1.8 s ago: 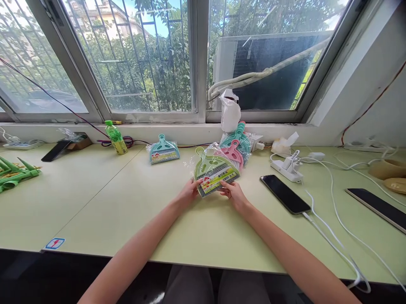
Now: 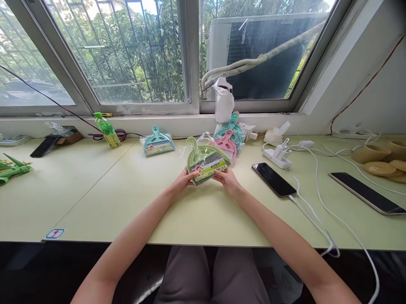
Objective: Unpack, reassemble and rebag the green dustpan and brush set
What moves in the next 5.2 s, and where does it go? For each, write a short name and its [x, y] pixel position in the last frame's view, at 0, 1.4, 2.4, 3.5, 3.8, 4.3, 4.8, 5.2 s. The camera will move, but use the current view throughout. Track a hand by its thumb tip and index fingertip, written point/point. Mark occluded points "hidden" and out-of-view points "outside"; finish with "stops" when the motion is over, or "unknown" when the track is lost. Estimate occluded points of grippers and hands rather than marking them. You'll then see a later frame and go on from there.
green dustpan and brush set in clear bag: [206, 162] [214, 160] [205, 167] [209, 169] [212, 172] [213, 183] [212, 180] [218, 157]
left hand: [200, 173]/[200, 167] [217, 180]/[219, 182] [176, 157]/[185, 156] [199, 170]/[198, 164] [184, 160]/[172, 149] [218, 163]/[213, 167] [228, 161]/[225, 158] [207, 157]/[187, 150]
right hand: [214, 170]/[214, 166] [218, 168]/[222, 165] [215, 172]/[216, 167] [220, 169]/[222, 163] [223, 169]/[224, 161] [221, 177]/[216, 167] [220, 176]/[217, 166] [228, 160]/[231, 154]

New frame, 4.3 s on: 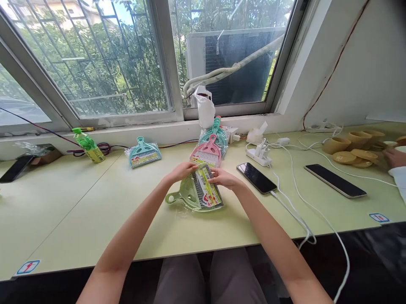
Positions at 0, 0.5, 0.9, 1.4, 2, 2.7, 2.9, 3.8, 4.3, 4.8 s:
green dustpan and brush set in clear bag: [199, 189] [198, 186] [202, 163] [202, 165] [204, 164] [202, 165] [203, 164] [188, 166] [195, 167] [199, 163]
left hand: [202, 169]/[198, 174] [211, 166]/[209, 163] [190, 165]/[170, 159] [202, 175]/[199, 172] [205, 176]/[199, 171] [202, 176]/[197, 170] [202, 176]/[197, 170] [183, 172]/[183, 168] [188, 174]/[189, 170] [194, 176]/[193, 169]
right hand: [206, 183]/[201, 173] [204, 181]/[202, 172] [211, 165]/[215, 158] [210, 169]/[214, 161] [213, 169]/[216, 164] [211, 171]/[214, 165] [211, 172]/[215, 166] [221, 170]/[215, 159] [214, 166]/[213, 164] [217, 162]/[215, 162]

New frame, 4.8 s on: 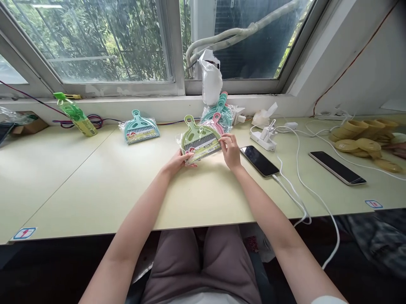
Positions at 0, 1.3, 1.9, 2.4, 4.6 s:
green dustpan and brush set in clear bag: [200, 142] [204, 145] [204, 142] [203, 143] [138, 135]
left hand: [195, 155]/[194, 148] [200, 155]/[191, 144] [196, 153]/[190, 140] [195, 153]/[190, 145] [133, 143]/[129, 145]
right hand: [221, 142]/[218, 142] [221, 142]/[220, 141] [222, 143]/[221, 142] [220, 142]/[219, 141] [204, 153]/[200, 155]

